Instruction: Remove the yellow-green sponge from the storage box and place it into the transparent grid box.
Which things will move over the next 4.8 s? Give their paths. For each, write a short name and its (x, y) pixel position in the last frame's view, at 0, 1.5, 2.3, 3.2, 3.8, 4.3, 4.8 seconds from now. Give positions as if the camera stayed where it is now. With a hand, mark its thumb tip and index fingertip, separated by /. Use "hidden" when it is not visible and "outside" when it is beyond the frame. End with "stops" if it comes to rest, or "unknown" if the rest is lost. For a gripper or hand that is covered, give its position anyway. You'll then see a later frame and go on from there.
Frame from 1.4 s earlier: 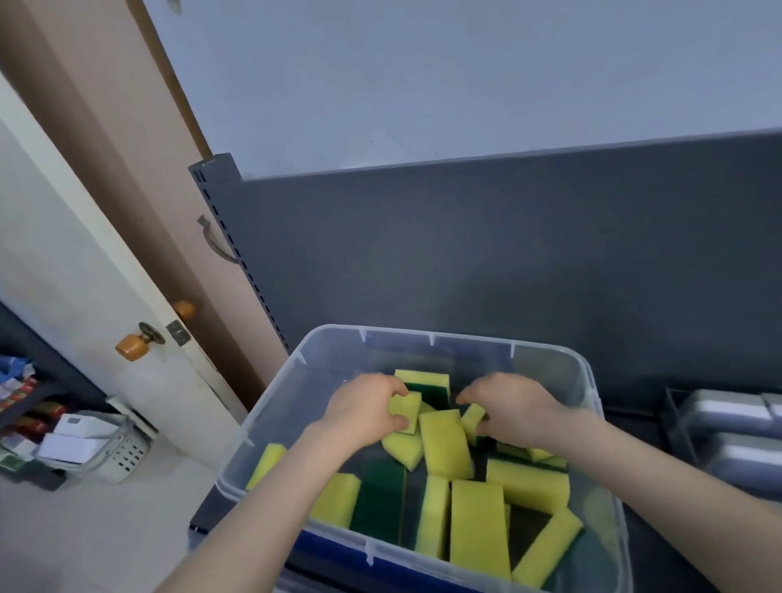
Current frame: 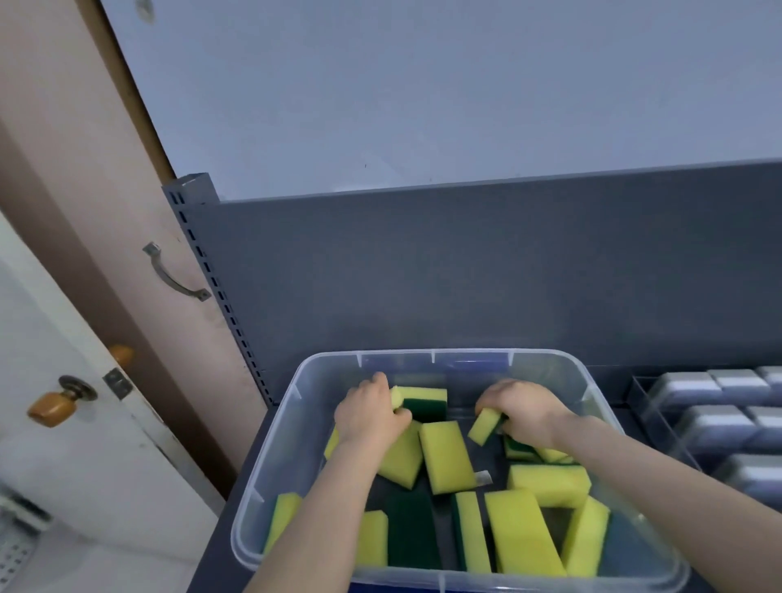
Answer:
yellow-green sponge: (396, 399) outside outside outside outside outside outside
yellow-green sponge: (486, 425) outside outside outside outside outside outside
left hand: (399, 405)/(382, 389) (761, 444)/(756, 407) outside outside outside outside outside
right hand: (502, 423)/(474, 410) outside outside outside outside outside outside

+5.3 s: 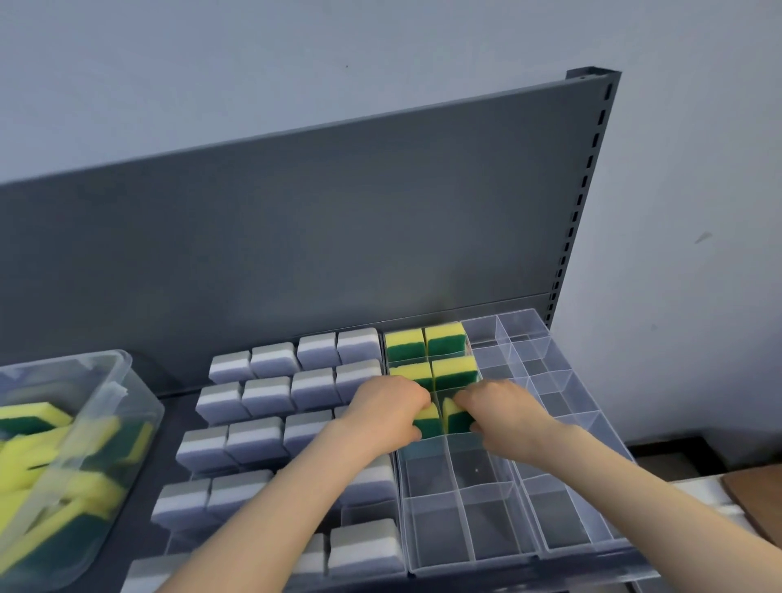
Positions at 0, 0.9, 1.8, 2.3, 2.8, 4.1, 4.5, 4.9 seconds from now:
yellow-green sponge: (33, 418) (33, 418) (33, 418) (33, 418) (33, 418) (65, 422) (12, 419) (48, 413)
yellow-green sponge: (88, 437) (88, 437) (88, 437) (88, 437) (88, 437) (79, 446) (97, 453) (111, 428)
left hand: (419, 422)/(420, 406) (263, 439)/(254, 414) outside outside outside (13, 426)/(35, 409) outside/(25, 411) outside/(3, 399)
right hand: (480, 420)/(466, 416) (385, 406)/(364, 370) (5, 534)/outside outside outside (18, 452)/(46, 425) (56, 464)/(66, 439) (61, 442)/(79, 417)

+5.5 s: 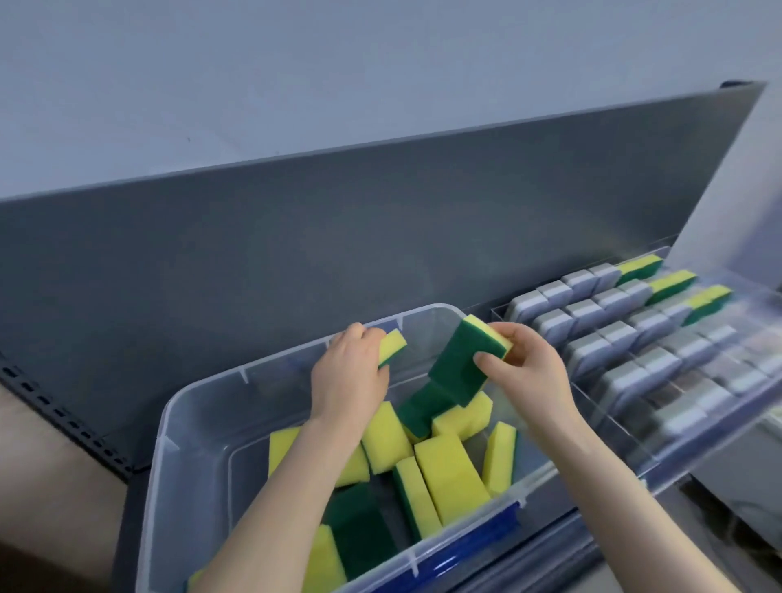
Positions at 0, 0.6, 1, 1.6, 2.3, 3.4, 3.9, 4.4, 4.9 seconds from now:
yellow-green sponge: (390, 347) (617, 300) outside outside outside (770, 284) (758, 311) (748, 327) (749, 326)
yellow-green sponge: (468, 358) (674, 344) outside outside outside (743, 301) (737, 316) (719, 334) (715, 334)
left hand: (385, 356)/(382, 336) (608, 312)/(610, 276) outside outside (765, 267)/(764, 247) (760, 294)/(759, 274) (747, 316)/(741, 301) (735, 333)/(728, 321) (735, 333)/(729, 319)
right hand: (479, 355)/(482, 334) (714, 342)/(719, 310) outside outside outside (776, 292)/(773, 272) (773, 305)/(757, 288) (764, 317)/(743, 318) (764, 321)/(753, 322)

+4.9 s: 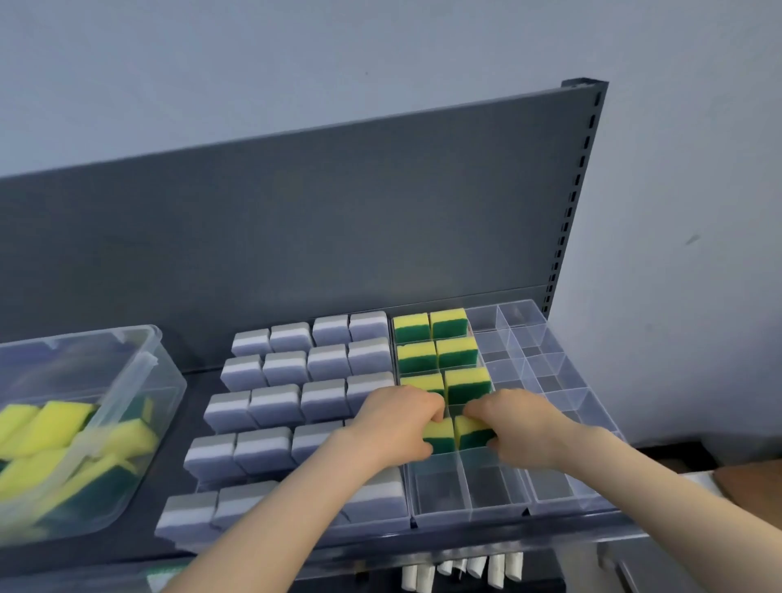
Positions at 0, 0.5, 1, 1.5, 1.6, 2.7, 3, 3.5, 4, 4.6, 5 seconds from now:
yellow-green sponge: (12, 423) (12, 423) (12, 423) (12, 423) (12, 423) (12, 423) (12, 423) (3, 441) (8, 411) outside outside
yellow-green sponge: (57, 427) (57, 427) (57, 427) (57, 427) (57, 427) (57, 427) (57, 427) (57, 427) (50, 439) (27, 401) (66, 439)
left hand: (430, 439)/(437, 419) (382, 382)/(378, 357) (176, 441)/(162, 422) outside outside outside outside (12, 420)/(21, 405) outside/(10, 398) outside outside
right hand: (494, 434)/(478, 431) (433, 373)/(415, 345) (302, 401)/(278, 373) (66, 453)/(54, 420) (37, 456)/(33, 428) (15, 402)/(20, 384) (26, 393)/(34, 375) (43, 409)/(57, 384) (34, 430)/(59, 404) (34, 404)/(24, 388) (46, 428)/(63, 401)

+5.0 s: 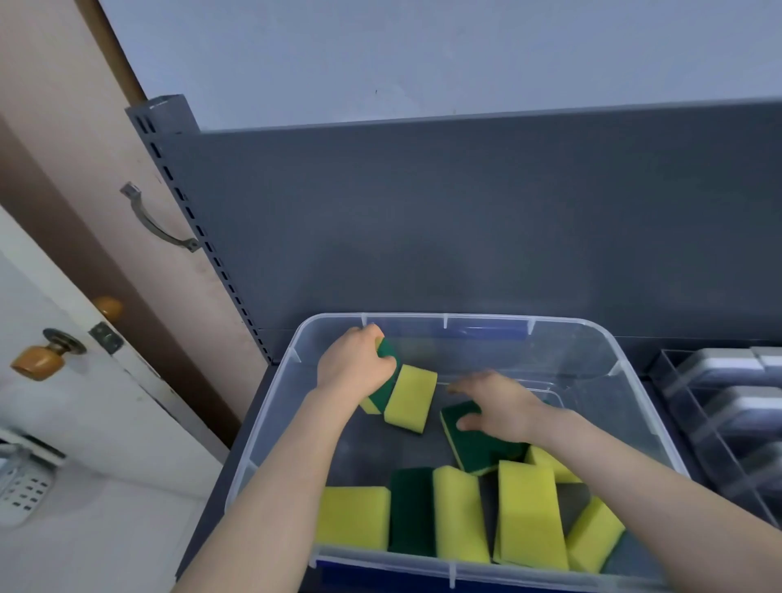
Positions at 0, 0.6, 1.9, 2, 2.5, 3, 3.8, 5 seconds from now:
yellow-green sponge: (382, 377) (402, 377) outside outside outside outside outside outside
yellow-green sponge: (474, 438) (475, 393) outside outside hidden outside outside outside
left hand: (380, 353)/(379, 337) (397, 357)/(398, 337) outside outside outside outside outside outside
right hand: (457, 422)/(446, 387) (474, 395)/(479, 368) outside outside unknown

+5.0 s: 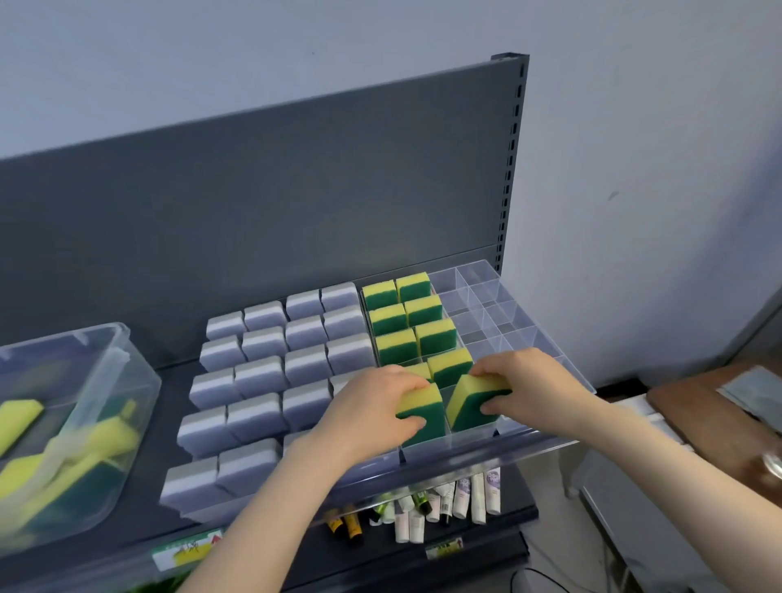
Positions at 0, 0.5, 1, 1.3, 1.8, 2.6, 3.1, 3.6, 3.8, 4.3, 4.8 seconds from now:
yellow-green sponge: (477, 401) (465, 413) (473, 408) (472, 412) (472, 412) hidden hidden hidden hidden hidden hidden
left hand: (428, 414)/(432, 375) (430, 427)/(431, 405) (442, 421)/(435, 375) (340, 399)/(331, 366) (84, 515)/(66, 492) outside outside outside outside outside/(5, 423) outside
right hand: (480, 403)/(464, 373) (478, 414)/(461, 408) (468, 414)/(448, 378) (422, 381)/(403, 345) (241, 439)/(230, 408) outside outside outside outside/(4, 387) (65, 412)/(63, 407) (77, 431)/(77, 417)

